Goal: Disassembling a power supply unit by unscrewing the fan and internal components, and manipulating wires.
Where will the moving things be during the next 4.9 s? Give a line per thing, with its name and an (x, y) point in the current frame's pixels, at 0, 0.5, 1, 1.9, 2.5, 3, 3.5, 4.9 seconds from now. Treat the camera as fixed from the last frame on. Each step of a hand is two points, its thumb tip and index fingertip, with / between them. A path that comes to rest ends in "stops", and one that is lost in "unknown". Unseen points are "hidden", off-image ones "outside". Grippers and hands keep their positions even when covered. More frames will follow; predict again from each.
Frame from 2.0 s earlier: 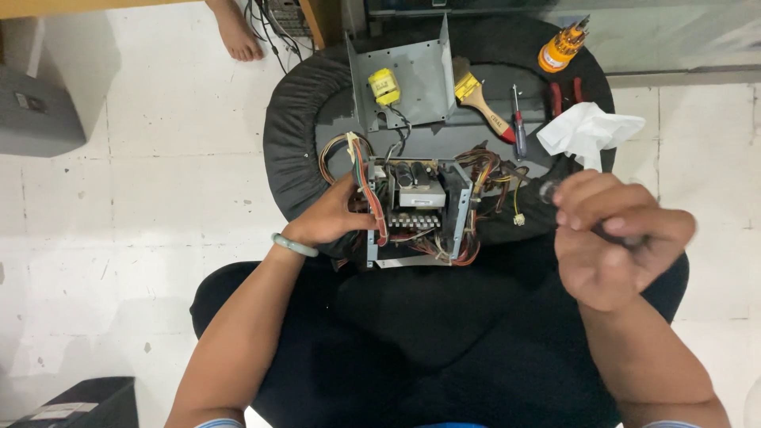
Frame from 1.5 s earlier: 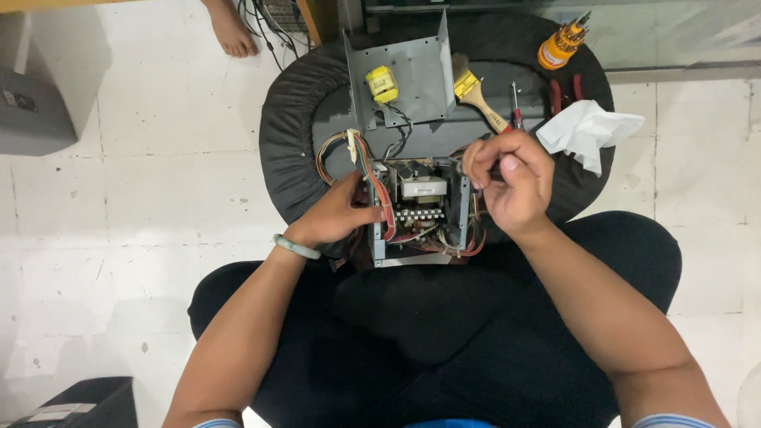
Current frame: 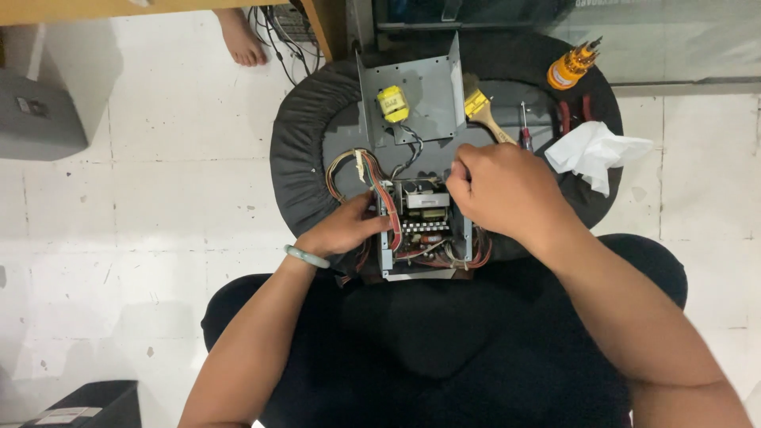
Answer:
large dark-handled screwdriver: (452, 176) (442, 171) (468, 165) (460, 174) (437, 177) (445, 175) (447, 172) (451, 173)
left hand: (402, 220)/(388, 198) (402, 220)/(382, 222) (374, 212)/(360, 231) (451, 190)/(462, 190) (450, 194)/(448, 180) (460, 184)/(457, 158) (452, 179)/(463, 183) (463, 186)/(479, 163)
right hand: (459, 161)/(472, 181) (443, 181)/(467, 182) (481, 188)/(481, 181) (434, 180)/(491, 181) (438, 187)/(457, 178) (452, 190)/(451, 182) (457, 182)/(463, 174) (457, 174)/(472, 171)

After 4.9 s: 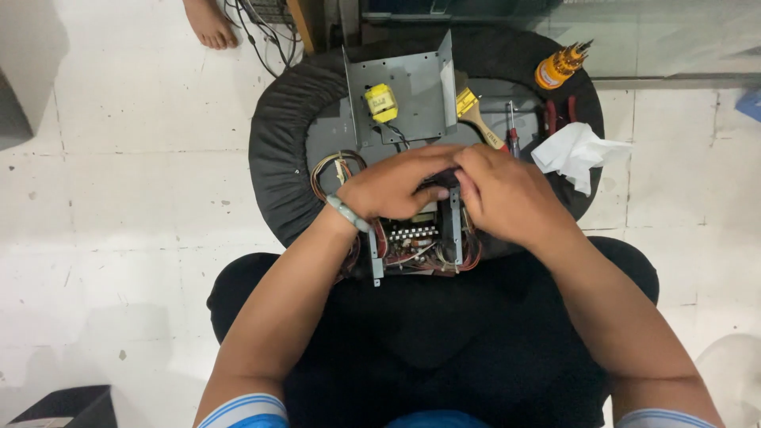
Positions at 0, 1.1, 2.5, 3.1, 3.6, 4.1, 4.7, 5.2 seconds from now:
large dark-handled screwdriver: (445, 177) (434, 173) (437, 174) (442, 175) (441, 169) (445, 166) (448, 159) (453, 162)
left hand: (457, 192)/(474, 168) (445, 189)/(445, 164) (456, 189)/(457, 169) (454, 195)/(461, 160) (455, 187)/(462, 153) (451, 185)/(454, 155) (452, 180)/(449, 154) (451, 175)/(461, 152)
right hand: (451, 179)/(465, 175) (439, 185)/(433, 149) (450, 171)/(434, 148) (453, 178)/(435, 147) (453, 165)/(452, 138) (453, 167)/(457, 128) (450, 162)/(458, 132) (467, 155)/(469, 137)

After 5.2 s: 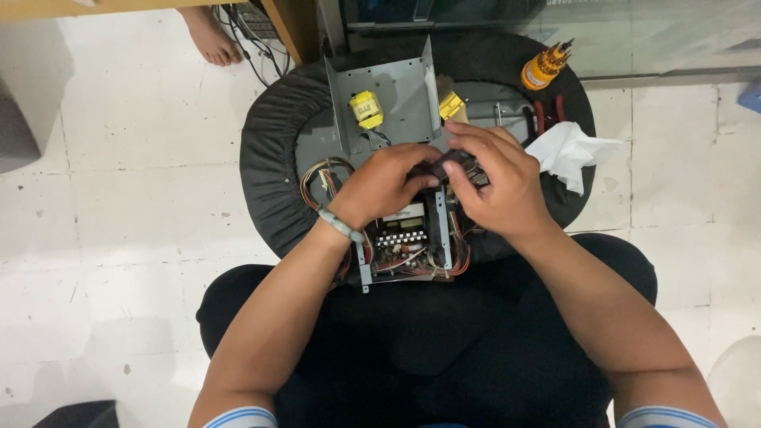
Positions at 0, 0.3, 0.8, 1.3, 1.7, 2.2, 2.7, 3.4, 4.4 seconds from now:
large dark-handled screwdriver: (435, 165) (435, 163) (440, 159) (440, 157) (492, 134) (549, 128) (556, 126) (510, 132) (471, 140)
left hand: (437, 179)/(446, 156) (440, 182)/(448, 144) (439, 181)/(445, 146) (437, 173)/(447, 146) (405, 172)/(413, 171) (398, 176)/(391, 183) (398, 182)/(398, 183) (408, 180)/(404, 178) (267, 176)/(278, 172)
right hand: (446, 157)/(447, 140) (446, 152)/(438, 144) (448, 150)/(453, 127) (454, 150)/(465, 126) (529, 113)/(548, 91) (591, 108)/(603, 83) (599, 107)/(616, 82) (545, 119)/(560, 94) (510, 125)/(524, 104)

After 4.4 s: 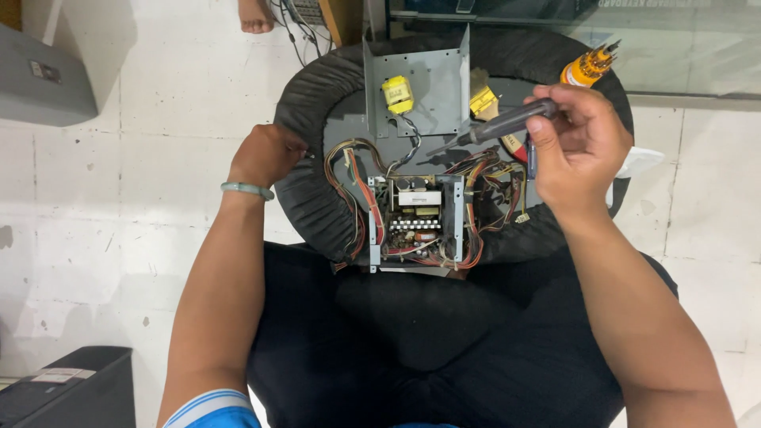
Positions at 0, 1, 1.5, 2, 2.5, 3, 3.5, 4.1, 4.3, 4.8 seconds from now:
open power supply unit with wires: (415, 222) (416, 221) (418, 217) (432, 218) (432, 221) (432, 227) (436, 224) (440, 227) (437, 228) (438, 233)
large dark-handled screwdriver: (492, 128) (426, 142) (450, 118) (440, 152) (426, 166) (422, 171) (431, 164) (472, 151) (466, 157) (462, 148)
left hand: (294, 151)/(305, 149) (381, 194)/(347, 198) (405, 194)/(388, 187) (407, 225)/(389, 164) (403, 236)/(391, 176) (387, 228)/(393, 180) (396, 226)/(395, 183) (405, 218)/(396, 179) (405, 221)/(400, 188) (410, 224)/(405, 191)
right hand: (534, 116)/(552, 96) (445, 145)/(445, 129) (500, 95)/(502, 73) (512, 149)/(486, 138) (475, 190)/(444, 186) (454, 210)/(431, 211) (462, 198)/(435, 199) (537, 176)/(511, 164) (513, 189)/(489, 180) (522, 170)/(497, 150)

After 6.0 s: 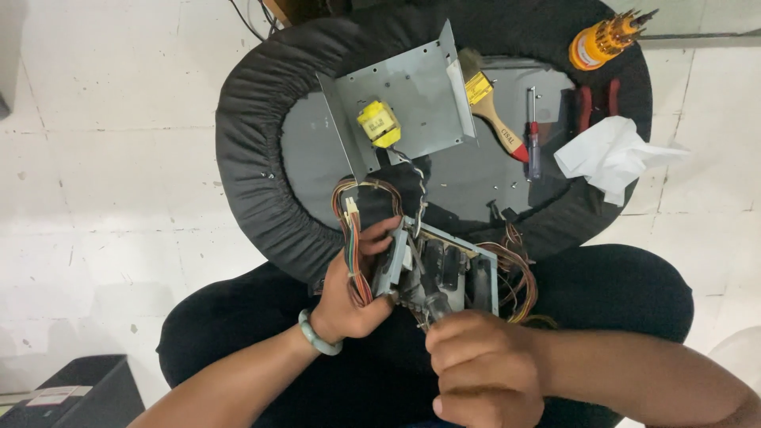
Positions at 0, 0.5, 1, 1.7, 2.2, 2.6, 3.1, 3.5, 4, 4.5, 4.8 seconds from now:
open power supply unit with wires: (435, 276) (421, 264) (422, 251) (432, 263) (435, 273) (422, 281) (421, 278) (410, 283) (411, 258) (391, 267) (411, 249)
large dark-handled screwdriver: (435, 300) (430, 289) (435, 230) (482, 163) (543, 226) (452, 234) (476, 242) (480, 248) (539, 229) (595, 276) (627, 312)
left hand: (396, 291)/(390, 238) (392, 280)/(382, 232) (390, 254)/(372, 209) (397, 264)/(399, 230) (423, 277)/(398, 232) (429, 284)/(385, 220) (427, 301)/(384, 204) (426, 309)/(384, 221) (396, 264)/(368, 189) (409, 285)/(367, 202) (437, 274)/(412, 196)
right hand: (441, 418)/(433, 410) (456, 361)/(437, 313) (442, 248)/(450, 209) (516, 136)/(517, 134) (605, 183)/(590, 180) (408, 242)/(433, 222) (441, 238)/(451, 251) (430, 240)/(443, 248) (631, 162)/(575, 166) outside/(640, 234) outside/(693, 318)

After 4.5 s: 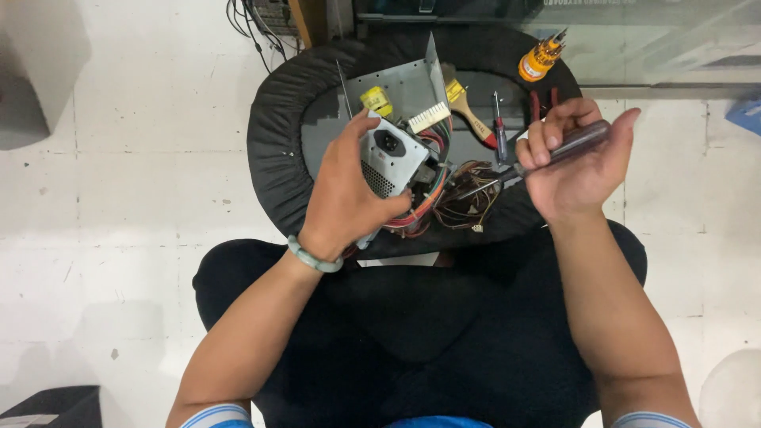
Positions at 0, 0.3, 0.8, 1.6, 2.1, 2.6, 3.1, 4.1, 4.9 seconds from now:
open power supply unit with wires: (392, 178) (408, 171) (423, 193) (417, 194) (419, 195) (420, 194) (416, 194) (418, 190) (408, 193)
large dark-handled screwdriver: (541, 158) (561, 162) (544, 166) (474, 175) (477, 157) (431, 157) (454, 142) (470, 141) (450, 127)
left hand: (406, 196)/(375, 121) (428, 201)/(408, 119) (460, 213)/(409, 139) (455, 198)/(411, 130) (454, 192)/(402, 136) (453, 188)/(396, 135) (443, 173)/(418, 128) (449, 183)/(422, 131) (441, 150)/(448, 152)
right hand: (637, 113)/(563, 117) (663, 133)/(600, 151) (623, 156)/(557, 151) (507, 179)/(461, 174) (476, 152)/(553, 144) (480, 146)/(487, 154) (504, 133)/(503, 136) (529, 130)/(524, 133) (441, 90)/(448, 68)

